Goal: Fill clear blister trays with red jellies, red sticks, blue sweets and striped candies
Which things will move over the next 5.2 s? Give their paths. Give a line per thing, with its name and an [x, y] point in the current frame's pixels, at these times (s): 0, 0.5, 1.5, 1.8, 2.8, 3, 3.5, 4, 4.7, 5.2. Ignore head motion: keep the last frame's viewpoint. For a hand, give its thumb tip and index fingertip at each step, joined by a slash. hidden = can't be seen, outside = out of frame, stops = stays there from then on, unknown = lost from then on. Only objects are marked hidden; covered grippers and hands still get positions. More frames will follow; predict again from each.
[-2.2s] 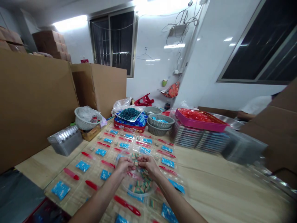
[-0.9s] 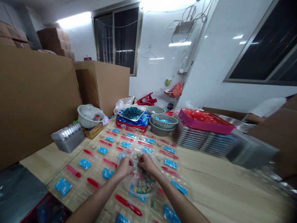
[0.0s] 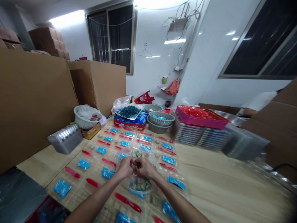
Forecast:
small bunch of striped candies: [134, 164] [133, 163] [123, 155] [110, 150] hidden hidden hidden hidden hidden hidden
small bunch of striped candies: hidden hidden hidden hidden hidden hidden hidden [140, 168] [137, 161] [135, 161]
left hand: [131, 169]/[134, 166] [128, 166]/[133, 165] [123, 159]/[123, 156] [107, 150]/[105, 149] [104, 156]/[103, 155] [108, 155]/[108, 156] [135, 192]/[136, 182] [132, 174]/[135, 174] [134, 166]/[135, 164] [133, 165]/[134, 164]
right hand: [139, 170]/[135, 169] [138, 170]/[134, 167] [122, 158]/[124, 158] [112, 152]/[111, 151] unknown

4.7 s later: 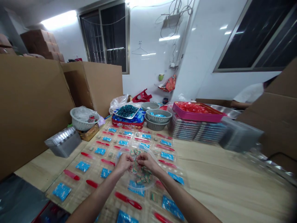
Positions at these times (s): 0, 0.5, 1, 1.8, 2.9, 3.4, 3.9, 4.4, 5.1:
right hand: [138, 163]/[136, 162] [136, 163]/[135, 163] [137, 164]/[133, 164] [140, 170]/[135, 170] [137, 165]/[133, 159] [138, 166]/[134, 162] [139, 167]/[136, 163] [140, 164]/[136, 160] [134, 161]/[135, 161]

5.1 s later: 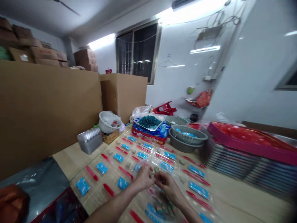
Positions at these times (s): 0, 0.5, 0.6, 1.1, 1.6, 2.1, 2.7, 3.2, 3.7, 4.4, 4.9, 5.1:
small bunch of striped candies: [155, 173] [129, 167] [123, 166] [99, 157] [95, 157] [95, 158] hidden hidden hidden hidden hidden hidden
small bunch of striped candies: hidden hidden hidden hidden hidden hidden hidden hidden hidden [161, 199] [163, 198] [161, 192]
right hand: [155, 181]/[156, 181] [132, 173]/[131, 176] [125, 172]/[125, 174] [101, 158]/[101, 158] [97, 159]/[96, 158] [97, 159]/[97, 160] [104, 162]/[103, 162] [167, 199]/[161, 194] [169, 197]/[164, 199] [169, 215]/[165, 210] [168, 210]/[165, 205] [166, 202]/[163, 196]

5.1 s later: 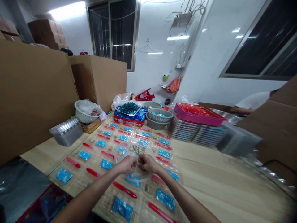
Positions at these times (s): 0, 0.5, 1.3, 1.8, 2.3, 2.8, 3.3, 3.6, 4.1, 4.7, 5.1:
small bunch of striped candies: [138, 161] [136, 156] [135, 158] [132, 154] stops
left hand: [130, 170]/[135, 168] [125, 156]/[128, 155] [127, 162]/[130, 161] [127, 163]/[129, 162] [129, 157]/[130, 154] [131, 155]/[129, 152] [128, 155]/[130, 152] stops
right hand: [142, 167]/[140, 164] [138, 161]/[135, 159] [139, 164]/[137, 163] [134, 158]/[134, 155] [134, 153]/[135, 151] [134, 154]/[135, 151] [134, 155]/[134, 154] stops

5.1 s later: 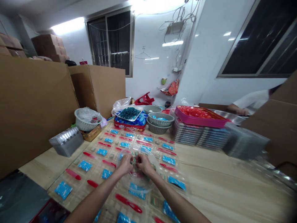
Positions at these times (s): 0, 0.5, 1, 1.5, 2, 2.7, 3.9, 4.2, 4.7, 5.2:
small bunch of striped candies: [135, 160] [134, 159] [135, 160] [135, 160] [132, 157] [105, 158] [52, 180] hidden hidden hidden
left hand: [131, 165]/[133, 162] [130, 164]/[133, 163] [131, 165]/[134, 163] [131, 164]/[136, 160] [134, 165]/[134, 154] [95, 158]/[95, 151] [53, 184]/[53, 178] [51, 184]/[51, 179] [84, 164]/[85, 162] [133, 163]/[136, 160]
right hand: [138, 165]/[137, 162] [138, 162]/[135, 161] [138, 163]/[136, 162] [138, 163]/[136, 162] [135, 163]/[131, 165] [104, 157]/[107, 158] [55, 181]/[55, 180] [59, 178]/[57, 181] [130, 161]/[127, 162] [139, 157]/[138, 155]

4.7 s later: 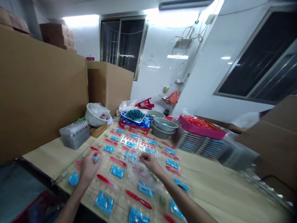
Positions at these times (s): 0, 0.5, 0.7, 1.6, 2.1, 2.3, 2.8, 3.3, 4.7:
small bunch of striped candies: hidden [145, 154] [143, 154] [146, 161] [147, 162] stops
left hand: [99, 158]/[99, 156] [142, 163]/[145, 159] [141, 162]/[143, 160] [146, 165]/[144, 161] [148, 166]/[144, 161] [147, 166]/[144, 161] [150, 163]/[146, 161] [147, 164]/[146, 161] [150, 161]/[147, 159]
right hand: [141, 160]/[138, 160] [147, 157]/[146, 156] [146, 156]/[145, 155] [148, 162]/[147, 162] [149, 164]/[149, 163] [149, 165]/[150, 165] [149, 163]/[149, 165] [148, 164]/[148, 166] [148, 160]/[150, 162]

